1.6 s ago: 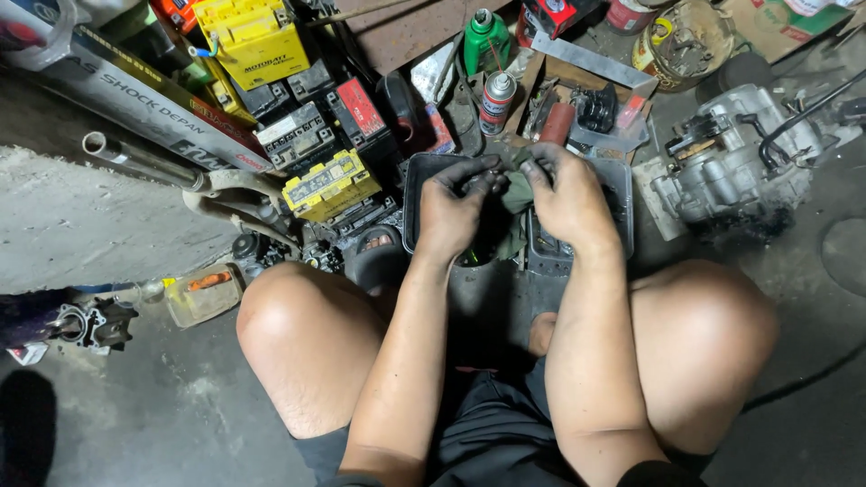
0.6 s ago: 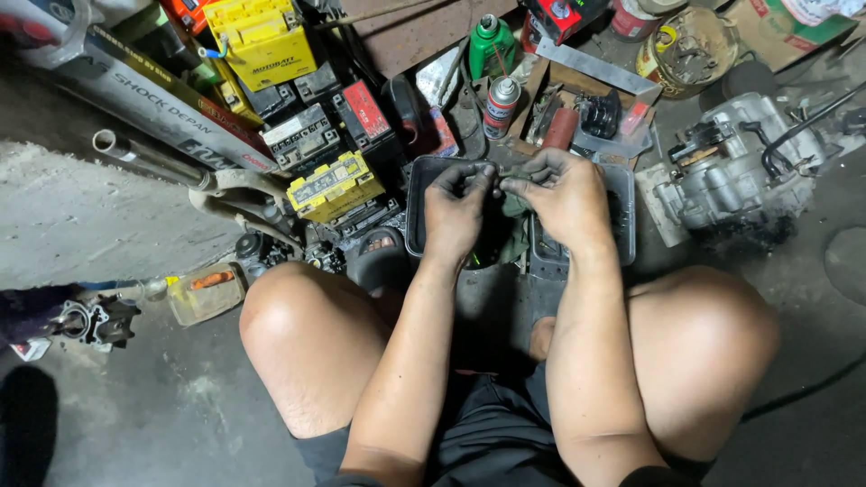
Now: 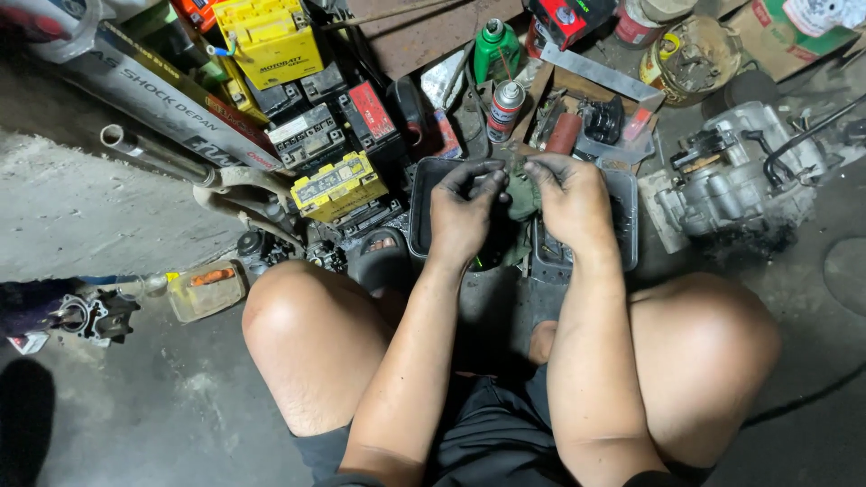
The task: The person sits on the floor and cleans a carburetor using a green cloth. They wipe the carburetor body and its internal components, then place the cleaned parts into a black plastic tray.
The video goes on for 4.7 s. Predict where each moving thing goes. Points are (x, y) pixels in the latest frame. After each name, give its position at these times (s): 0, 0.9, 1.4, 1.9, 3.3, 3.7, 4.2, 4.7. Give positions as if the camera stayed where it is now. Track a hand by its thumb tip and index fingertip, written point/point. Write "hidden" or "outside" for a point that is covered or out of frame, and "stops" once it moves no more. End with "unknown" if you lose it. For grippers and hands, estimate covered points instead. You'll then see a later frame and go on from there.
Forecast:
left hand: (501, 175)/(500, 164) (514, 184)/(510, 177) (511, 180)/(511, 173) (499, 173)/(491, 170) (506, 182)/(502, 181) (486, 170)/(488, 170) (508, 180)/(500, 174) (519, 191)/(513, 173)
right hand: (530, 168)/(523, 166) (533, 160)/(527, 170) (545, 154)/(532, 159) (511, 185)/(512, 160) (522, 189)/(521, 171) (528, 179)/(524, 171) (526, 174)/(520, 174) (530, 172)/(519, 166)

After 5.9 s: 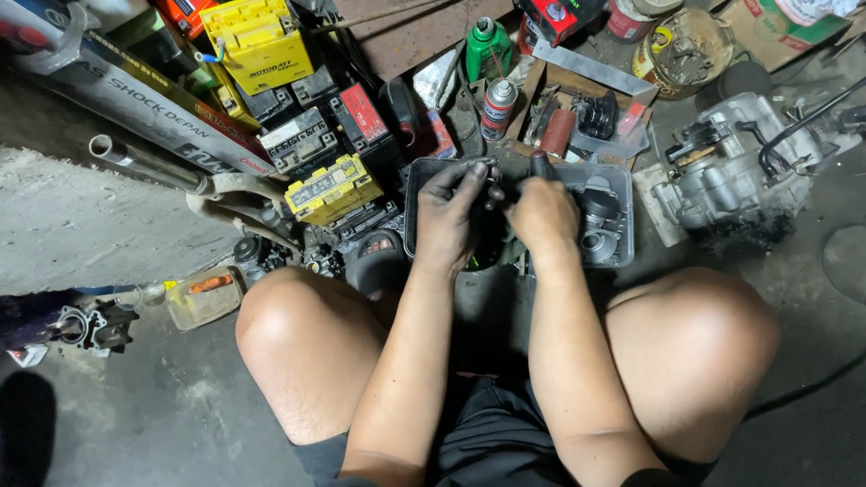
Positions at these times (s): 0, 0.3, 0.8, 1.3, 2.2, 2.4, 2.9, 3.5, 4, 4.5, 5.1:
green cloth: (511, 233) (514, 235) (514, 235) (514, 235) (514, 235) (514, 235) (514, 235) (504, 202) (512, 183) (510, 195) (518, 183)
small metal carburetor fitting: (490, 168) (489, 172) (478, 169) (494, 168) (559, 230) hidden hidden hidden hidden hidden hidden
tiny brass carburetor jet: hidden hidden hidden hidden hidden hidden hidden (486, 170) (503, 175) stops
left hand: (484, 168)/(487, 163) (474, 166)/(480, 163) (472, 165)/(484, 167) (470, 167)/(471, 159) (518, 160)/(517, 152) (537, 174)/(536, 165) (491, 162)/(490, 150) (481, 173)/(478, 161) (505, 180)/(500, 170) (497, 177)/(489, 165) (500, 178)/(493, 164)
right hand: (515, 206)/(521, 196) (518, 184)/(525, 178) (483, 177)/(486, 160) (497, 170)/(500, 161) (575, 236)/(568, 226) (579, 225)/(572, 210) (527, 224)/(530, 211) (530, 165)/(533, 160) (533, 153)/(541, 147) (504, 194)/(519, 164) (536, 163)/(534, 159)

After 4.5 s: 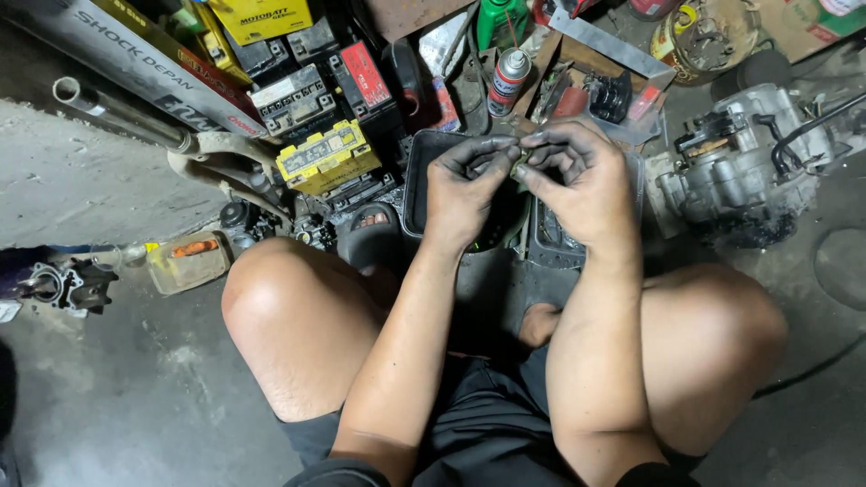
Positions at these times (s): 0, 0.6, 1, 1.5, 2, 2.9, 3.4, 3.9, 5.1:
green cloth: (528, 173) (538, 160) (524, 157) (550, 158) (545, 153) (525, 176) (526, 178) (533, 177) (528, 164)
tiny brass carburetor jet: (520, 153) (523, 147) (513, 150) (537, 170) (524, 157) (523, 159) (525, 155) (528, 150) hidden
left hand: (514, 153)/(506, 140) (517, 155)/(511, 139) (504, 150)/(510, 143) (536, 181)/(534, 165) (540, 168)/(532, 143) (520, 160)/(513, 157) (506, 149)/(496, 137) (526, 163)/(524, 142) (527, 170)/(526, 145)
right hand: (519, 172)/(538, 142) (556, 142)/(555, 137) (536, 153)/(534, 139) (568, 131)/(552, 154) (540, 149)/(540, 144) (529, 161)/(526, 166) (549, 143)/(529, 171) (545, 149)/(535, 180) (527, 158)/(523, 164)

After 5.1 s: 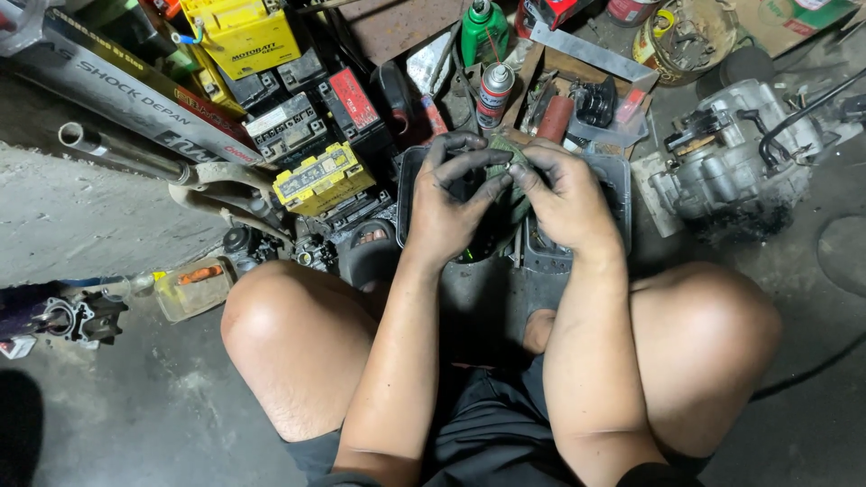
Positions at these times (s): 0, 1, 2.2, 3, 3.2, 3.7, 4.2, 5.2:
green cloth: (506, 173) (507, 190) (506, 199) (506, 199) (506, 199) (506, 199) (478, 203) (486, 203)
tiny brass carburetor jet: hidden (489, 157) (506, 164) (552, 184) (569, 193) (590, 193) hidden hidden
left hand: (509, 178)/(505, 154) (487, 159)/(489, 151) (505, 170)/(501, 156) (548, 195)/(545, 181) (566, 201)/(565, 189) (531, 206)/(531, 196) (425, 208)/(425, 207) (438, 220)/(442, 224)
right hand: (509, 166)/(505, 172) (513, 178)/(522, 167) (511, 163)/(506, 164) (555, 189)/(547, 182) (578, 200)/(570, 192) (604, 205)/(598, 195) (471, 219)/(472, 169) (499, 186)/(508, 178)

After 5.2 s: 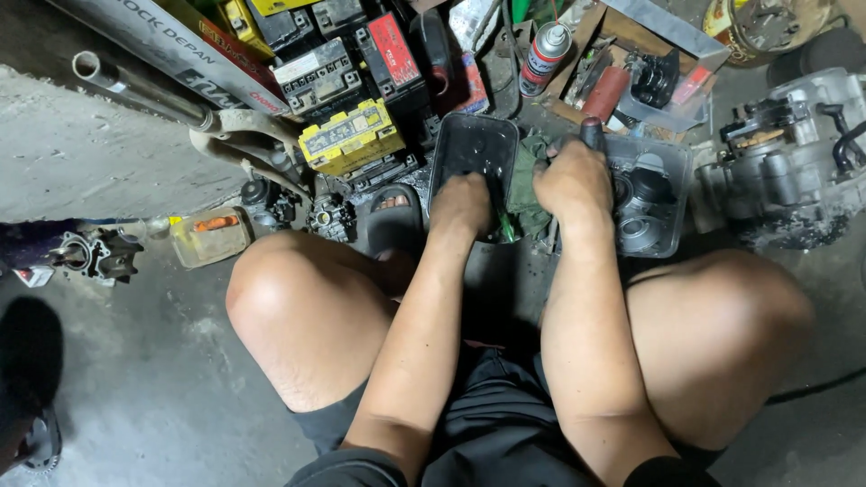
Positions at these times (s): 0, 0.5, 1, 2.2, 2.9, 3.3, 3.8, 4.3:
green cloth: (525, 187) (525, 187) (525, 187) (530, 184) (550, 163) (557, 159) (554, 165) (563, 136)
left hand: (470, 196)/(473, 201) (486, 175)/(497, 151) (476, 203)/(470, 199) (480, 165)/(483, 158) (513, 161)/(513, 135) (510, 164)/(517, 137) (545, 129)/(546, 140) (546, 167)/(479, 63)
right hand: (541, 166)/(551, 158) (541, 162)/(548, 156) (535, 161)/(542, 155) (533, 154)/(541, 139) (577, 147)/(580, 153) (594, 116)/(587, 132) (554, 168)/(583, 92) (555, 171)/(551, 150)

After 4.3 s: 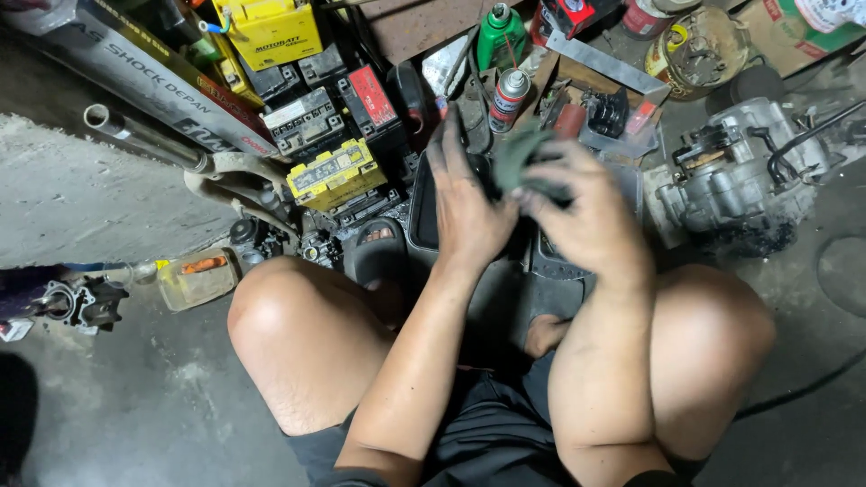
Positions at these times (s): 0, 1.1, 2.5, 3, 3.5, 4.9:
green cloth: (528, 165) (559, 168) (527, 169) (593, 158) (532, 195) (544, 198)
left hand: (517, 192)/(451, 105) (423, 151)/(544, 141) (415, 171)/(506, 173) (536, 175)/(490, 110) (530, 186)/(439, 101) (527, 210)/(523, 170)
right hand: (524, 196)/(519, 177) (546, 158)/(560, 138) (510, 168)/(513, 149) (591, 155)/(592, 132) (519, 203)/(517, 178) (533, 215)/(527, 186)

